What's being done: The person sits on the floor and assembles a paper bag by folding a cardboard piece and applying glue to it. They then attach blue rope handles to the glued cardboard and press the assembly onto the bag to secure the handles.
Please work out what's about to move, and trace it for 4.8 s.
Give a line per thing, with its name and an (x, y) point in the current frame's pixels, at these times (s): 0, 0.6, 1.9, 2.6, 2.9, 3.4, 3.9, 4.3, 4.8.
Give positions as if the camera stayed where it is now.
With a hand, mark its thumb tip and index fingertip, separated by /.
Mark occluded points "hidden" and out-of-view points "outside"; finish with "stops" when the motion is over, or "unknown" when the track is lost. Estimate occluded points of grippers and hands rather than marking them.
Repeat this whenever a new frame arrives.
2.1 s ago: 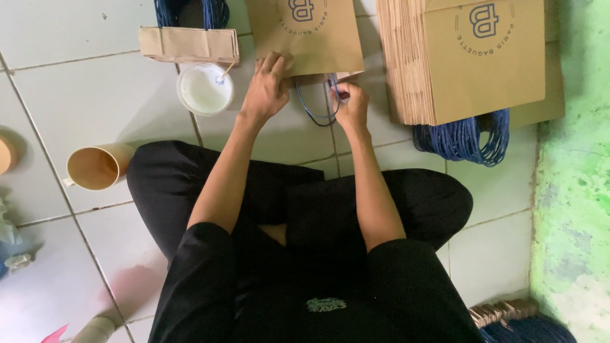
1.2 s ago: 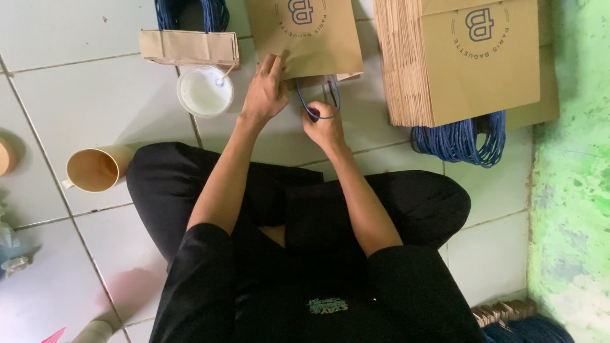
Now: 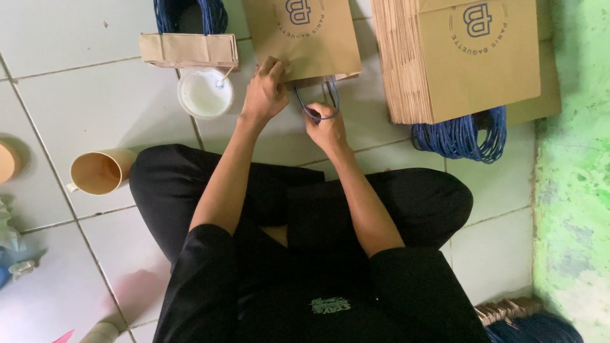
left hand: (274, 87)/(287, 67) (283, 95)/(287, 80) (313, 131)/(310, 124) (286, 87)/(291, 84) (288, 86)/(288, 82) (291, 83)/(291, 85) (281, 78)/(279, 79) (277, 74)/(276, 79) (275, 75)/(276, 78)
right hand: (303, 112)/(304, 111) (316, 135)/(320, 137) (330, 113)/(329, 107) (329, 112)/(328, 98) (321, 116)/(322, 90) (307, 113)/(310, 100) (318, 97)/(327, 88) (323, 97)/(326, 92) (318, 98)/(324, 95)

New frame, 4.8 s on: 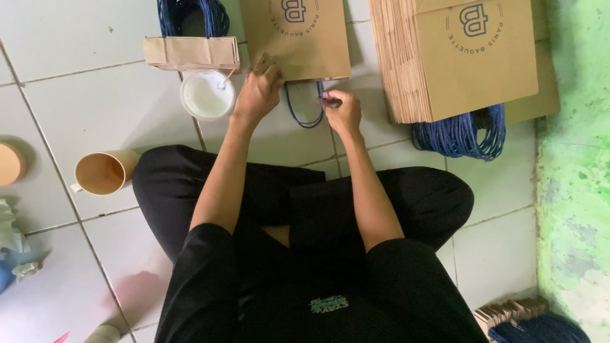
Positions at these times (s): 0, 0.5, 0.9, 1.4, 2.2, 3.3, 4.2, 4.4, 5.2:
left hand: (274, 77)/(276, 80) (271, 79)/(277, 69) (270, 74)/(278, 62) (273, 72)/(278, 59) (273, 73)/(277, 59) (270, 75)/(278, 64) (271, 74)/(277, 62) (270, 75)/(277, 63) (287, 84)/(286, 78)
right hand: (317, 100)/(322, 97) (316, 99)/(322, 93) (293, 110)/(298, 106) (290, 116)/(295, 116) (291, 114)/(296, 112) (320, 98)/(323, 96) (293, 115)/(301, 122) (292, 115)/(300, 122) (323, 103)/(325, 96)

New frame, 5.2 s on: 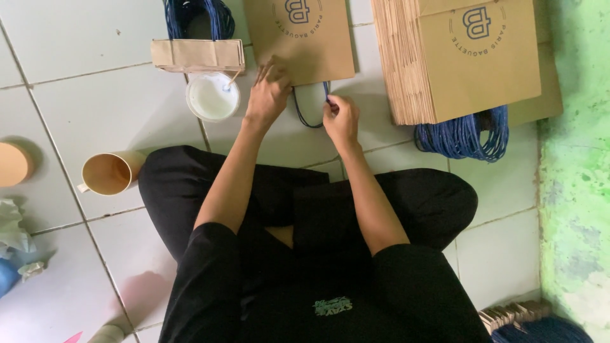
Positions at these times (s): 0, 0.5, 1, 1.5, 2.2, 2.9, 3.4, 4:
brown paper bag with blue rope handles: (299, 31) (298, 31) (298, 31) (297, 30) (291, 25) (295, 39) (308, 38) (311, 35)
left hand: (290, 85)/(289, 80) (290, 88)/(286, 86) (283, 84)/(285, 78) (286, 80)/(287, 83) (290, 79)/(286, 78) (285, 96)/(280, 101) (269, 97)/(281, 80) (277, 84)/(281, 71)
right hand: (325, 105)/(328, 98) (328, 102)/(328, 97) (327, 100)/(327, 93) (327, 101)/(327, 93) (308, 96)/(291, 73) (301, 111)/(289, 96) (295, 120)/(282, 97) (281, 113)/(272, 93)

